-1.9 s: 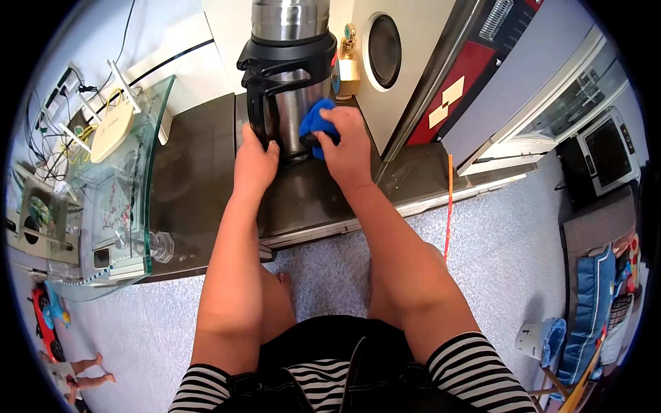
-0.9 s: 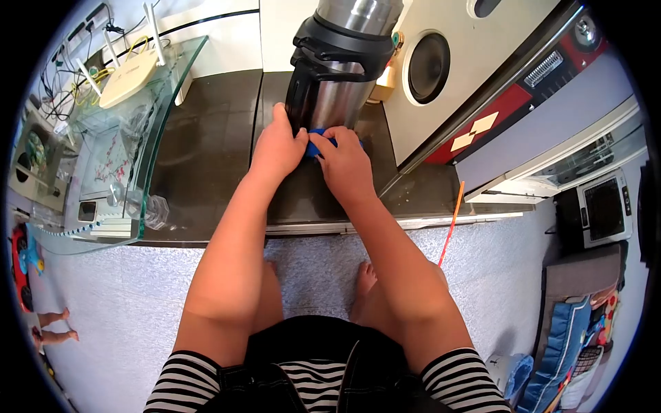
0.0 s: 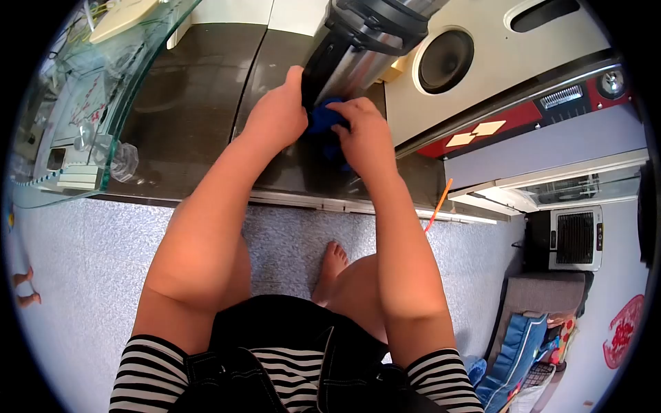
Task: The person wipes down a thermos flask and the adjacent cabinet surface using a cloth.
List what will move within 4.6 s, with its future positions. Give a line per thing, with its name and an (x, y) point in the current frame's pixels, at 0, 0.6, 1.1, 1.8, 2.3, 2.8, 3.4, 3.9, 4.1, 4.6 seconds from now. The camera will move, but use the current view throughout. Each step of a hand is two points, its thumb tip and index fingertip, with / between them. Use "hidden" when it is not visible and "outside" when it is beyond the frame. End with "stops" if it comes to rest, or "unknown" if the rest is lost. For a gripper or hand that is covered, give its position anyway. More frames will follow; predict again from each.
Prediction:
blue and black cloth: (330, 126) (343, 94) (382, 132) (378, 87) (334, 130) (342, 102) (374, 94) (334, 137) (364, 131) (332, 125)
left hand: (296, 105)/(295, 79) (301, 104)/(297, 85) (357, 126)/(354, 102) (311, 70)/(305, 43) (321, 82)/(311, 75) (323, 86)/(313, 79) (324, 88)/(311, 78) stops
right hand: (337, 130)/(334, 106) (343, 101)/(344, 78) (392, 130)/(400, 104) (376, 80)/(404, 65) (332, 129)/(332, 107) (342, 104)/(346, 79) (373, 92)/(392, 71) (333, 133)/(337, 111) (360, 133)/(364, 112) (327, 123)/(330, 103)

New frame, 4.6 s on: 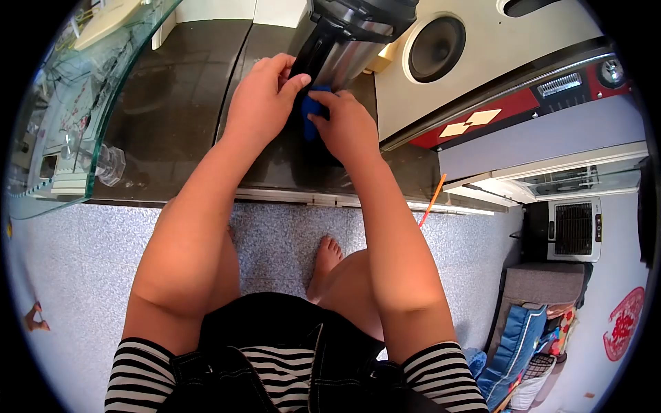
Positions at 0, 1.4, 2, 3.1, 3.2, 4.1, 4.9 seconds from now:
steel thermos flask with black and red trim: (348, 39) (348, 38) (348, 37) (328, 43) (329, 43) (326, 43) (322, 40)
blue and black cloth: (317, 118) (345, 86) (331, 134) (362, 91) (346, 104) (328, 126) (329, 124)
left hand: (302, 79)/(292, 67) (302, 82)/(293, 61) (310, 93)/(294, 57) (262, 67)/(249, 56) (261, 67)/(248, 58) (260, 58)/(257, 34) (259, 54)/(252, 32)
right hand: (313, 116)/(315, 95) (341, 85)/(359, 58) (332, 134)/(332, 119) (378, 72)/(395, 60) (357, 80)/(369, 73) (333, 104)/(344, 103) (335, 100)/(346, 94)

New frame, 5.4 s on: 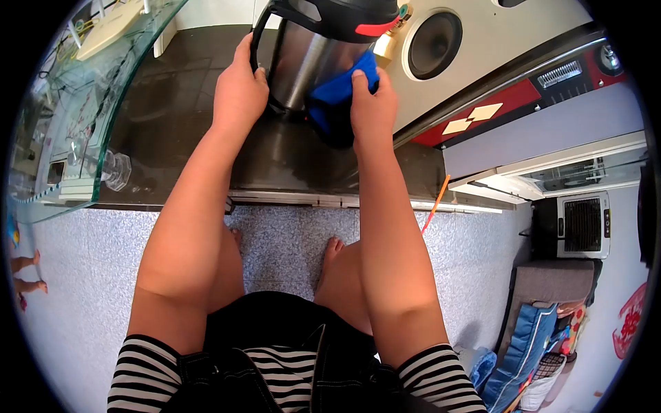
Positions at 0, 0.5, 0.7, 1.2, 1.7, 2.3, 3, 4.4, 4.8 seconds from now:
steel thermos flask with black and red trim: (320, 43) (322, 43) (323, 43) (324, 41) (322, 59) (322, 59) (320, 38) (321, 35) (313, 36)
blue and black cloth: (339, 99) (348, 100) (340, 93) (339, 119) (340, 104) (344, 104) (358, 85) (345, 104) (344, 88)
left hand: (259, 69)/(249, 37) (264, 70)/(249, 37) (265, 71)/(247, 37) (265, 67)/(247, 41) (408, 351)/(398, 348) (365, 340)/(357, 332) (263, 47)/(250, 28) (249, 11)/(272, 14) (323, 66)/(266, 4)
right hand: (357, 70)/(364, 65) (355, 80)/(370, 70) (358, 69)/(372, 58) (342, 105)/(353, 97) (345, 85)/(357, 80) (351, 89)/(365, 80) (372, 65)/(387, 56) (353, 84)/(366, 62) (362, 67)/(376, 47)

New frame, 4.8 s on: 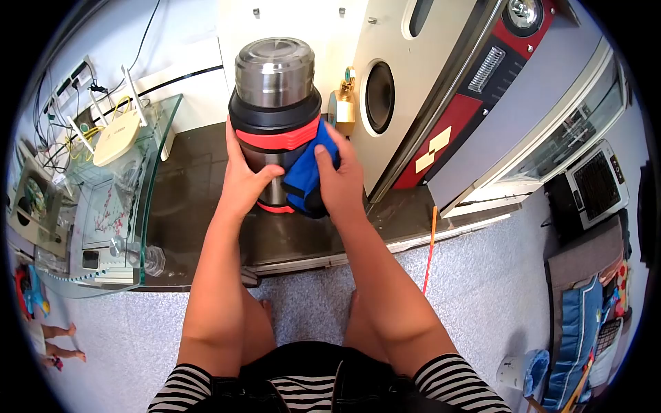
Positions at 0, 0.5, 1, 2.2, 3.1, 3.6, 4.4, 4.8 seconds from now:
blue and black cloth: (309, 171) (315, 171) (305, 175) (305, 195) (310, 174) (309, 202) (310, 190) (308, 191)
left hand: (283, 164)/(233, 118) (289, 159)/(232, 118) (278, 174)/(226, 117) (279, 160)/(224, 119) (276, 159)/(229, 117) (274, 157)/(231, 116) (283, 160)/(222, 117) (298, 161)/(218, 125)
right hand: (317, 150)/(324, 128) (317, 144)/(318, 132) (312, 151)/(321, 136) (308, 168)/(313, 160) (317, 148)/(320, 137) (306, 177)/(309, 168) (307, 166)/(309, 154) (310, 162)/(311, 150)

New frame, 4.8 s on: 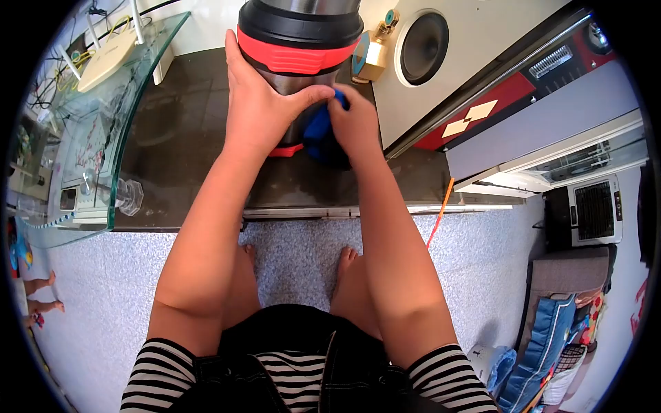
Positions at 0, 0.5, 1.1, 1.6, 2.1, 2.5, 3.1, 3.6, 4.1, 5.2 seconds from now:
steel thermos flask with black and red trim: (296, 64) (297, 55) (295, 53) (294, 52) (296, 54) (294, 54) (289, 54) (286, 53) (281, 55) (283, 62)
blue and black cloth: (323, 130) (338, 122) (328, 123) (307, 100) (338, 107) (318, 130) (317, 126) (322, 118) (322, 115) (316, 104)
left hand: (327, 90)/(232, 33) (300, 79)/(250, 19) (310, 91)/(245, 35) (278, 59)/(243, 29) (314, 74)/(215, 26) (319, 81)/(240, 31) (301, 76)/(245, 34) (208, 38)/(249, 30) (212, 35)/(242, 44) (208, 47)/(242, 45)
right hand: (332, 97)/(335, 85) (346, 87)/(348, 75) (333, 95)/(336, 86) (301, 111)/(299, 85) (350, 80)/(359, 64) (322, 103)/(323, 93) (326, 91)/(331, 78) (327, 88)/(329, 73) (330, 84)/(337, 75) (314, 98)/(345, 63)

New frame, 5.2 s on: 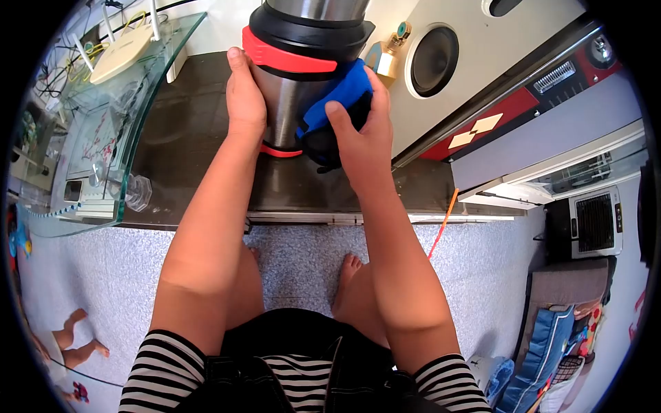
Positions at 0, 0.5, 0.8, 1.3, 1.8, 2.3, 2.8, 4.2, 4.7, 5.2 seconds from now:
steel thermos flask with black and red trim: (299, 68) (300, 70) (302, 69) (313, 66) (322, 63) (321, 61) (328, 65) (341, 63) (338, 62) (364, 63)
blue and black cloth: (332, 112) (322, 129) (321, 116) (330, 118) (321, 141) (326, 116) (334, 110) (353, 120) (340, 139) (367, 110)
left hand: (228, 48)/(260, 49) (225, 56)/(259, 52) (230, 54)/(262, 50) (242, 63)/(263, 46) (247, 66)/(267, 56) (255, 53)/(280, 57) (258, 73)/(284, 61) (288, 80)/(292, 85) (277, 51)/(274, 44) (336, 86)/(313, 83)
right hand: (330, 105)/(361, 73) (318, 123)/(346, 89) (317, 113)/(356, 78) (332, 107)/(362, 78) (326, 127)/(347, 107) (332, 103)/(371, 81) (336, 100)/(377, 74) (345, 112)/(382, 85) (333, 133)/(359, 106) (361, 96)/(398, 78)

